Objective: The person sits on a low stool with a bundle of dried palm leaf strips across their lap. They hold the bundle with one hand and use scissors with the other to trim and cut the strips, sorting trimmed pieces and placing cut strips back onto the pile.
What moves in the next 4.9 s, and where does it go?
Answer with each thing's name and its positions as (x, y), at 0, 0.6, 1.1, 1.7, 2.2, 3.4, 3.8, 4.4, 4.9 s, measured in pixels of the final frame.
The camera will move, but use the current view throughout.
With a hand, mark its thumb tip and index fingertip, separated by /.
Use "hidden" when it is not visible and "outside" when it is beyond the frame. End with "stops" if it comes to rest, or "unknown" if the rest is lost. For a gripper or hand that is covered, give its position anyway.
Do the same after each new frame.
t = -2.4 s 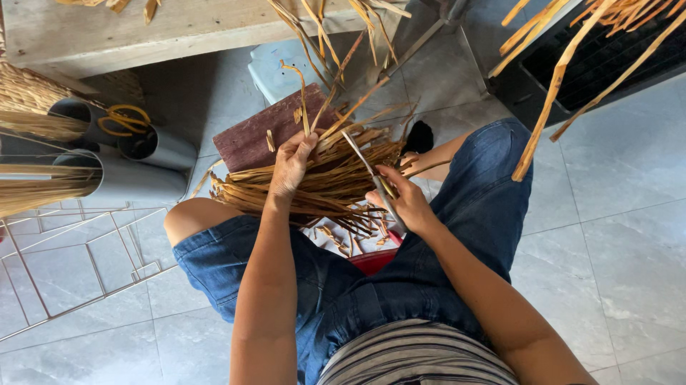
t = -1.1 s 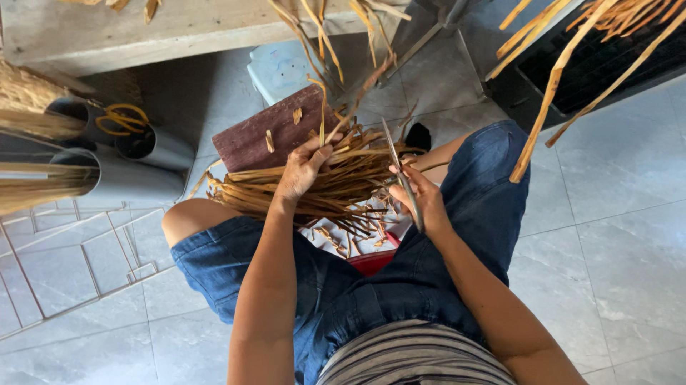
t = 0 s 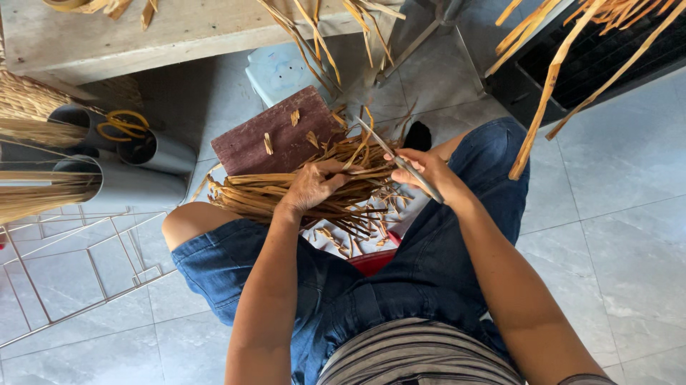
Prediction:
metal scissors: (401, 161) (427, 182) (407, 167) (388, 191) (418, 166) (475, 155) (371, 189) (384, 201) (389, 195)
left hand: (347, 179)/(357, 167) (326, 147)/(331, 147) (326, 151)/(334, 153) (320, 150)/(330, 148) (342, 174)/(348, 166) (328, 158)/(334, 146) (356, 199)/(357, 177) (330, 165)/(319, 159) (338, 155)/(339, 148)
right hand: (391, 175)/(386, 159) (418, 186)/(415, 165) (395, 180)/(395, 153) (393, 194)/(374, 193) (401, 168)/(409, 146) (461, 160)/(461, 149) (373, 207)/(377, 178) (372, 204)/(369, 200) (378, 197)/(373, 196)

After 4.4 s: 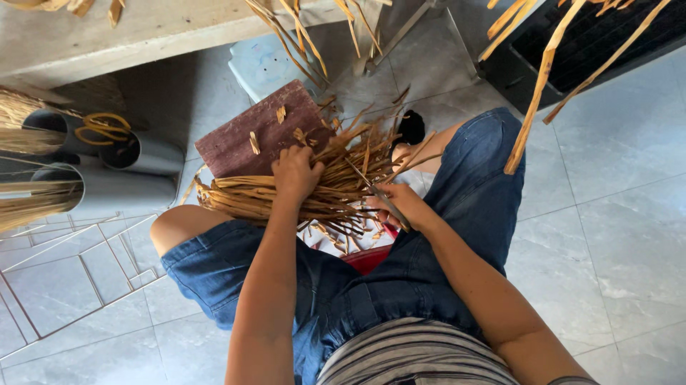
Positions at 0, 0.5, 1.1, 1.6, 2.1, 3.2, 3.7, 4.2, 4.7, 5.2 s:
metal scissors: (378, 195) (382, 188) (382, 181) (391, 168) (360, 179) (400, 149) (437, 152) (403, 156) (417, 170) (427, 160)
left hand: (322, 160)/(310, 154) (329, 150)/(330, 143) (307, 136)/(317, 126) (317, 139)/(326, 134) (316, 150)/(329, 135) (315, 158)/(334, 147) (295, 149)/(311, 135) (286, 147)/(299, 134) (315, 143)/(309, 122) (341, 189)/(338, 153)
right hand: (366, 199)/(363, 193) (372, 191)/(367, 189) (372, 199)/(372, 172) (380, 185)/(380, 166) (355, 202)/(365, 170) (387, 163)/(388, 141) (426, 155)/(420, 148) (405, 155)/(389, 154) (404, 174)/(402, 161) (415, 164)/(411, 157)

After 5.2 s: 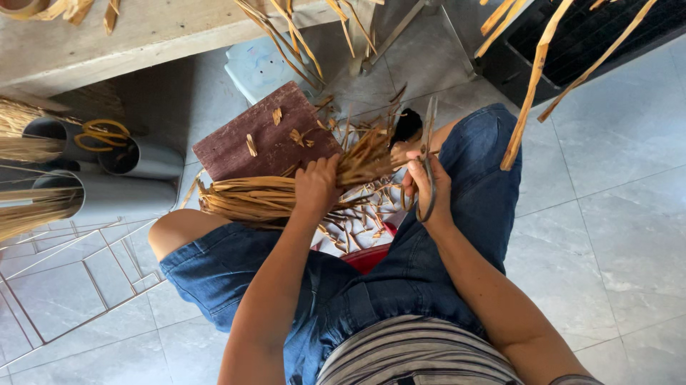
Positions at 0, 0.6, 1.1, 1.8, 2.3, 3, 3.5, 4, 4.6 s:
metal scissors: (424, 158) (416, 164) (415, 171) (437, 163) (432, 156) (439, 155) (431, 153) (436, 153) (378, 167)
bundle of dried palm leaf strips: (293, 190) (280, 157) (274, 157) (290, 180) (291, 179) (273, 151) (243, 135) (172, 98) (272, 180)
left hand: (340, 189)/(336, 154) (289, 145)/(295, 140) (273, 143)/(281, 131) (323, 144)/(292, 120) (290, 212)/(294, 149) (268, 168)/(248, 157) unknown
right hand: (413, 162)/(408, 156) (402, 174)/(402, 159) (409, 164)/(403, 153) (428, 162)/(423, 152) (424, 159)/(418, 150) (433, 146)/(420, 141) (426, 144)/(416, 142) (434, 144)/(422, 140) (368, 186)/(371, 158)

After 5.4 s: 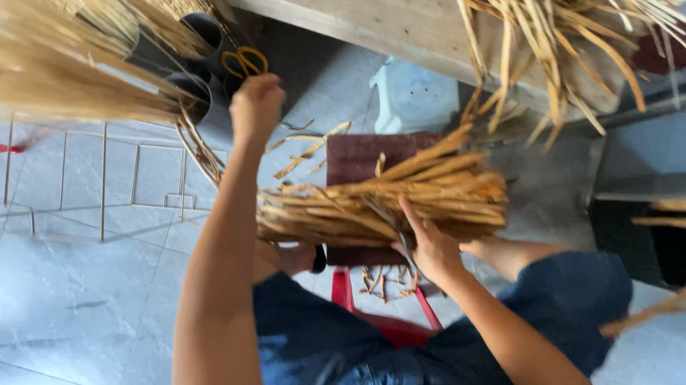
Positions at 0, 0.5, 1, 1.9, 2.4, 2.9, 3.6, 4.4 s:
metal scissors: (399, 235) (406, 287) (401, 286) (419, 243) (432, 230) (432, 254) (464, 258) (379, 306)
wide dried palm leaf strip: (309, 152) (309, 152) (314, 125) (367, 309) (486, 378) outside outside outside
long dried palm leaf strip: hidden hidden hidden (329, 229) (427, 323) (416, 313) (431, 302) (386, 215)
left hand: (282, 88)/(276, 73) (316, 146)/(319, 138) (309, 158)/(305, 156) (293, 176)/(311, 168) (410, 271)/(423, 276) (352, 227)/(361, 212) (384, 288)/(387, 281) (385, 179)/(396, 159)
right hand: (393, 247)/(404, 196) (419, 301)/(414, 250) (417, 298)/(410, 251) (402, 248)/(410, 223) (420, 239)/(400, 236) (414, 285)/(412, 250) (431, 262)/(456, 241) (396, 308)/(388, 295)

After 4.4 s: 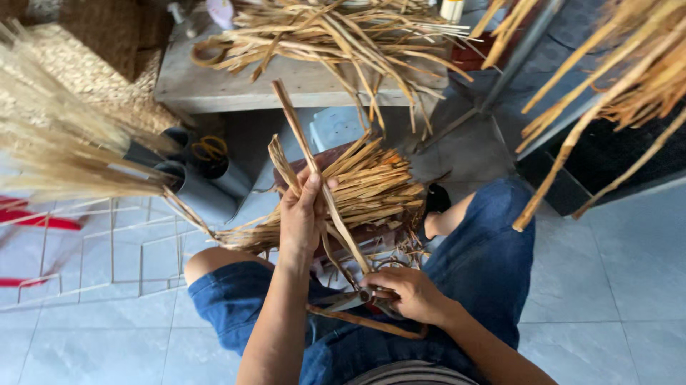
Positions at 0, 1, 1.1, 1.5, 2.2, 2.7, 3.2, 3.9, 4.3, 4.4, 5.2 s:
metal scissors: (362, 296) (476, 203) (467, 215) (431, 256) (427, 268) (386, 247) (410, 226) (431, 247) (422, 256) (420, 255) (427, 259)
wide dried palm leaf strip: (295, 187) (352, 176) (354, 192) (349, 235) (387, 245) hidden hidden (364, 250) (373, 256) (373, 256) (378, 258)
long dried palm leaf strip: (332, 209) (366, 158) (375, 180) (381, 248) (407, 265) (358, 240) (373, 254) (394, 261) (399, 269) (398, 267) (404, 263)
left hand: (314, 175)/(321, 162) (366, 181)/(367, 170) (373, 200)/(377, 186) (379, 242)/(382, 230) (410, 262)/(414, 252) (368, 260)/(365, 240) (338, 246)/(347, 242) (396, 261)/(395, 238) (402, 265)/(400, 236) (402, 264)/(401, 236) (406, 265)/(408, 239)
right hand: (381, 296)/(364, 281) (457, 221)/(460, 198) (453, 239)/(455, 207) (417, 290)/(431, 236) (405, 296)/(422, 254) (362, 271)/(392, 233) (386, 254)/(401, 222) (406, 277)/(430, 233) (401, 287)/(422, 240) (402, 286)/(422, 241) (404, 292)/(425, 247)

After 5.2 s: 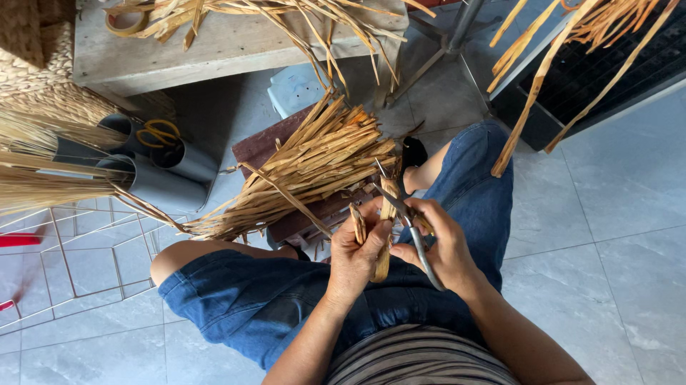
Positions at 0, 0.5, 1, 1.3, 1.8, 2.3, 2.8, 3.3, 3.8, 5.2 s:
metal scissors: (407, 217) (422, 206) (449, 193) (496, 195) (448, 203) (539, 161) (392, 200) (418, 198) (421, 174) (461, 134)
wide dried palm leaf strip: (358, 225) (351, 221) (432, 197) (444, 219) (322, 198) (285, 194) (344, 182) (349, 189) (379, 261) (425, 169)
long dried palm leaf strip: (385, 225) (381, 222) (448, 182) (466, 210) (370, 217) hidden hidden hidden hidden hidden
left hand: (388, 227)/(386, 200) (379, 218)/(382, 210) (382, 225)/(385, 217) (368, 210)/(410, 205) (267, 175)/(274, 149) (295, 192)/(283, 163) (357, 209)/(333, 166) (356, 209)/(342, 171) (361, 277)/(377, 251) (397, 231)/(400, 203)
right hand: (389, 253)/(404, 206) (395, 247)/(405, 209) (417, 221)/(424, 192) (464, 226)/(472, 191) (432, 225)/(428, 199) (502, 183)/(516, 158) (387, 231)/(390, 184) (403, 223)/(403, 192) (439, 193)/(401, 175) (435, 166)/(441, 133)

